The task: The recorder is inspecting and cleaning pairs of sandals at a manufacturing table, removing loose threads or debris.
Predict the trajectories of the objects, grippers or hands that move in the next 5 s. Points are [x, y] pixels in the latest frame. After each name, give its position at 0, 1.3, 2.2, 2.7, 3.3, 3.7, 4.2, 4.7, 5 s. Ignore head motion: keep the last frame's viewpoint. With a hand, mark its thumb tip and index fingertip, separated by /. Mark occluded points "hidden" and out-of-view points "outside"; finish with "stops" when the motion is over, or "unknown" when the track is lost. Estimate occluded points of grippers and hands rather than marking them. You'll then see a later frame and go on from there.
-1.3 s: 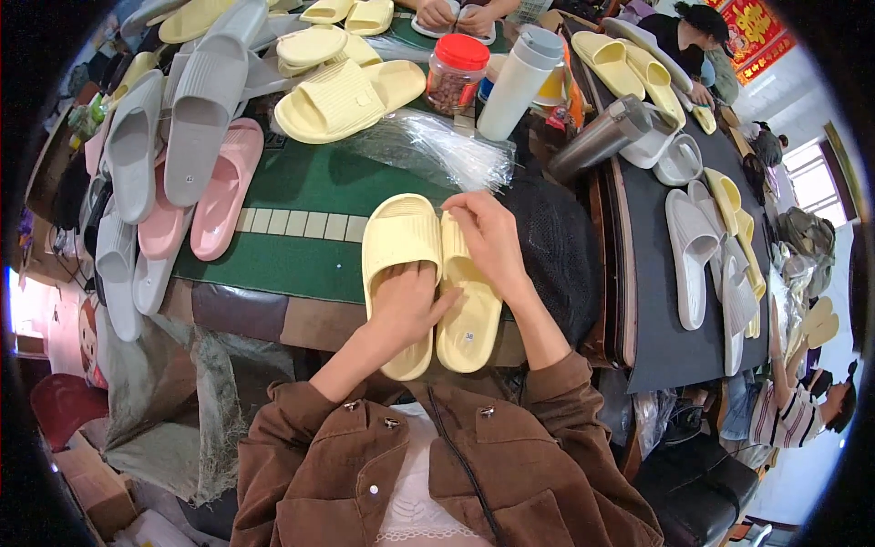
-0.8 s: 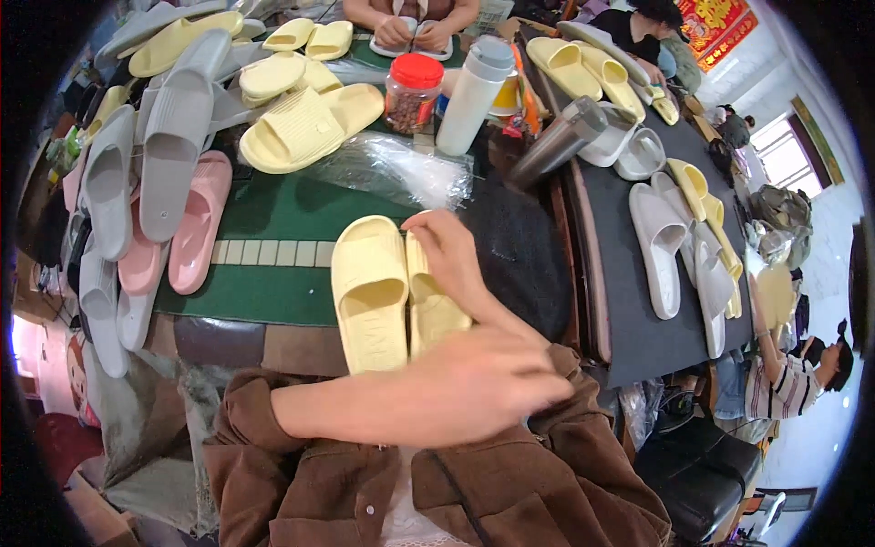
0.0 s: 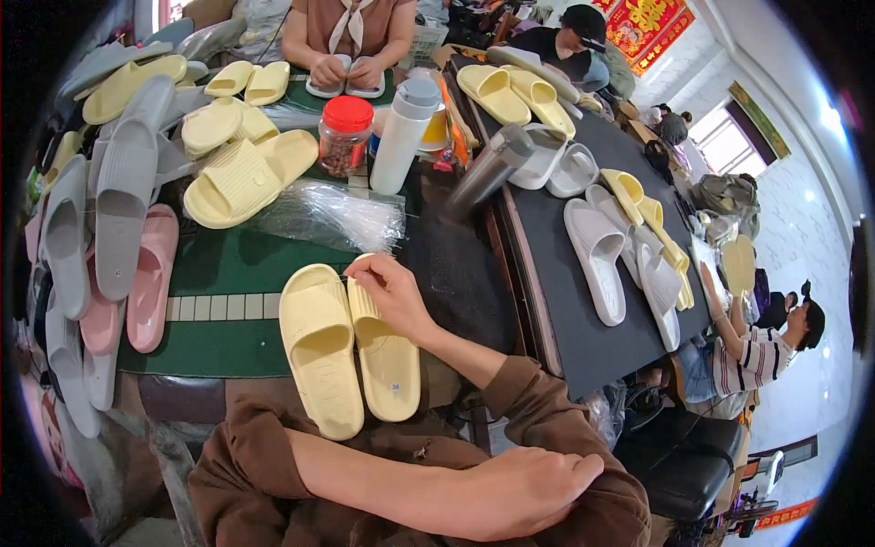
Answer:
left hand: [562, 503]/[581, 473] outside outside outside/[484, 542] outside outside outside outside outside
right hand: [359, 275]/[350, 274] [356, 274]/[349, 272] [363, 281]/[355, 274] outside outside outside [604, 536]/outside outside [558, 460]/[530, 453]

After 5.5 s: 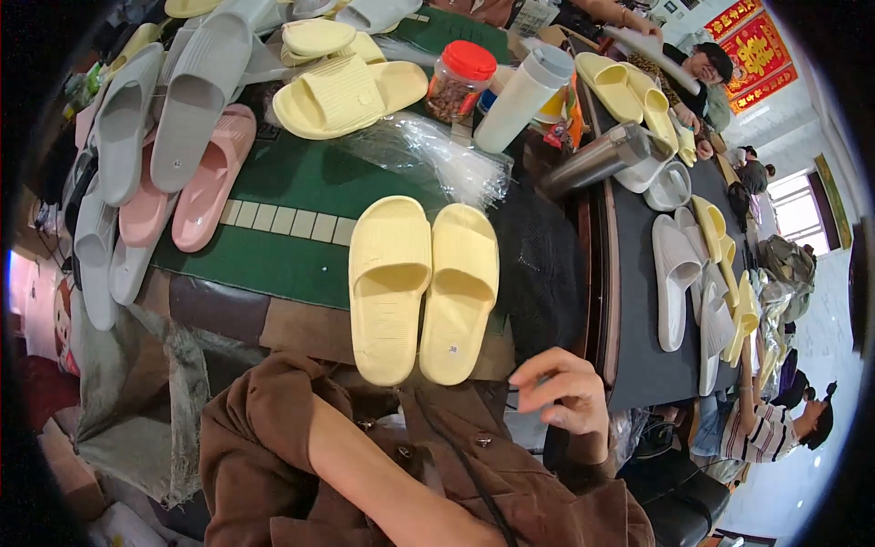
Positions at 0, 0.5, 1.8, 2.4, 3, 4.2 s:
thin clear plastic tie: hidden hidden [437, 180] [459, 189] [462, 203] hidden
left hand: outside outside [423, 191]/[427, 185] [428, 219]/[432, 200] [441, 226]/[445, 203] [413, 199]/[420, 190]
right hand: [533, 422]/[523, 408] [497, 315]/[486, 306] [445, 182]/[440, 175] [469, 182]/[461, 172] [483, 183]/[483, 165] [473, 184]/[457, 188]

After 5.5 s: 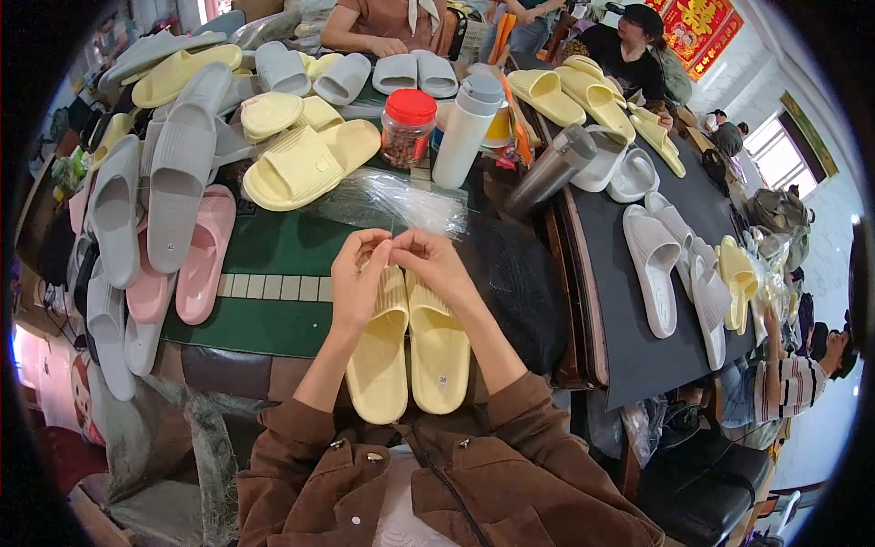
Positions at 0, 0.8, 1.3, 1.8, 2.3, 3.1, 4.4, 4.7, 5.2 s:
thin clear plastic tie: [392, 238] [388, 243] [407, 240] [398, 241] [398, 243] [413, 242] [413, 242] [412, 244] [406, 240]
right hand: [392, 249]/[392, 250] [391, 249]/[389, 246] [410, 236]/[407, 233] [401, 247]/[400, 240] [400, 249]/[399, 243] [439, 224]/[430, 209] [424, 229]/[410, 224] [426, 227]/[418, 225] [427, 227]/[418, 225]

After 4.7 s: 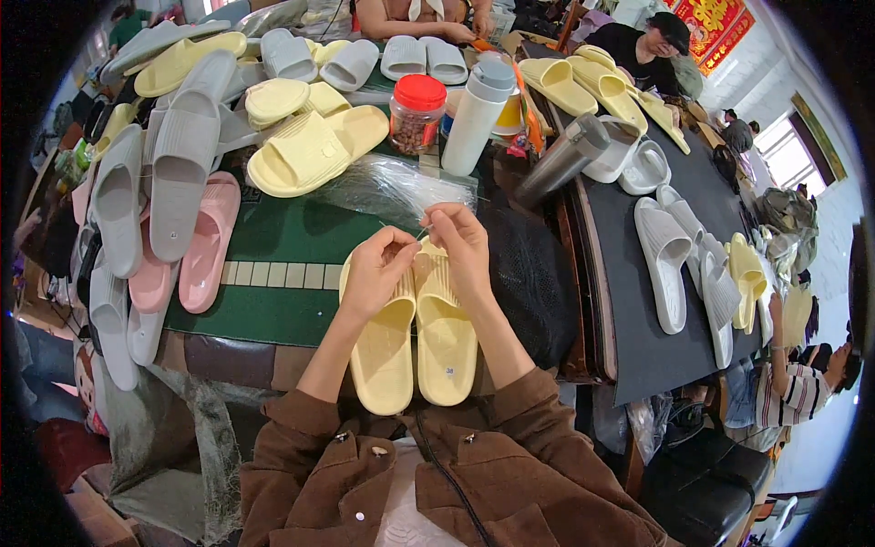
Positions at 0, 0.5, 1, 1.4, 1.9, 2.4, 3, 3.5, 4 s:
left hand: [413, 247]/[413, 248] [402, 234]/[404, 234] [400, 234]/[402, 236] [400, 236]/[400, 238] [404, 238]/[405, 238] stops
right hand: [435, 214]/[427, 212] [437, 214]/[427, 212] [410, 231]/[404, 225] [410, 231]/[409, 229] [417, 225]/[413, 222] [420, 224]/[417, 222] [433, 214]/[422, 210] [411, 232]/[407, 228] [411, 232]/[410, 228]

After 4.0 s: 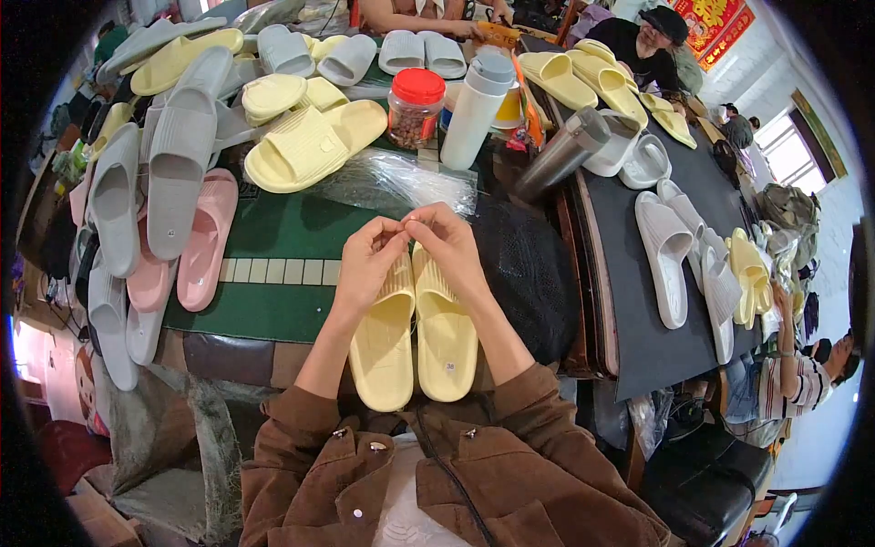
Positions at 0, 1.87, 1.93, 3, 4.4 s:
yellow slide sandal (left foot): [383, 323] [383, 323] [383, 323] [383, 323] [375, 304]
gray slide sandal (left foot): [664, 254] [664, 254] [664, 254] [636, 264] [627, 306]
gray slide sandal (right foot): [682, 211] [682, 211] [682, 211] [655, 203] [678, 260]
left hand: [404, 236]/[406, 235] [399, 234]/[401, 220] [401, 235]/[404, 223] [403, 237]/[408, 230] [400, 364]/[415, 325]
right hand: [410, 227]/[408, 223] [727, 291]/[714, 271] [729, 292]/[719, 273] [665, 243]/[664, 231] [665, 302]/[669, 290]

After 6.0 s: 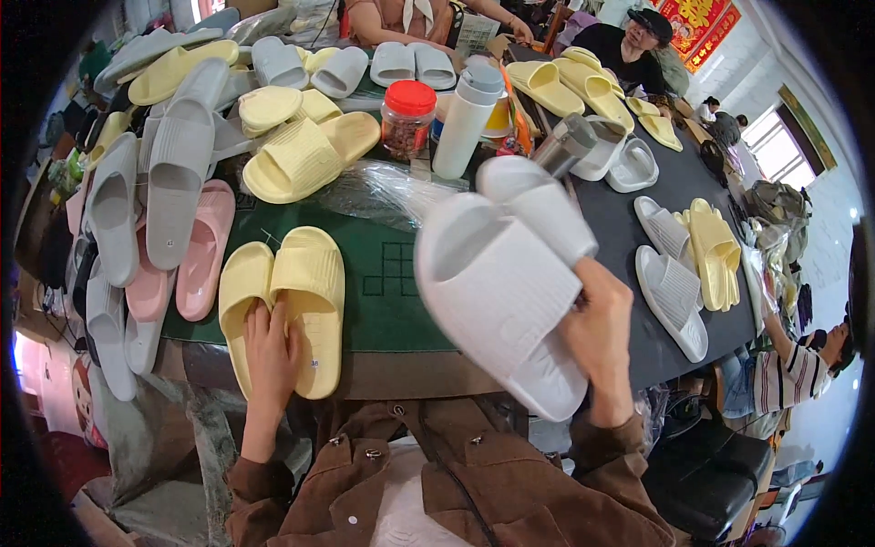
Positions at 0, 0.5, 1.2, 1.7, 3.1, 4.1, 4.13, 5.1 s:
yellow slide sandal (right foot): [312, 309] [300, 311] [290, 298] stops
gray slide sandal (left foot): [502, 298] [368, 310] [345, 315] [345, 315] [360, 311] [335, 312] [336, 312] [369, 311]
gray slide sandal (right foot): [544, 223] [426, 267] [423, 295] [419, 323] [432, 317] [430, 314] [430, 314] [432, 302]
left hand: [292, 327]/[280, 297] [289, 331]/[278, 301] [291, 330]/[281, 301] [284, 332]/[275, 301] [334, 326]/[342, 275] [303, 317]/[289, 260] [303, 317]/[290, 260] [339, 308]/[351, 263]
right hand: [557, 291]/[565, 276] [406, 288]/[424, 294] [435, 284]/[433, 247] [424, 311]/[429, 268] [452, 310]/[455, 271] [454, 307]/[455, 272] [455, 307]/[456, 272] [448, 297]/[452, 265]

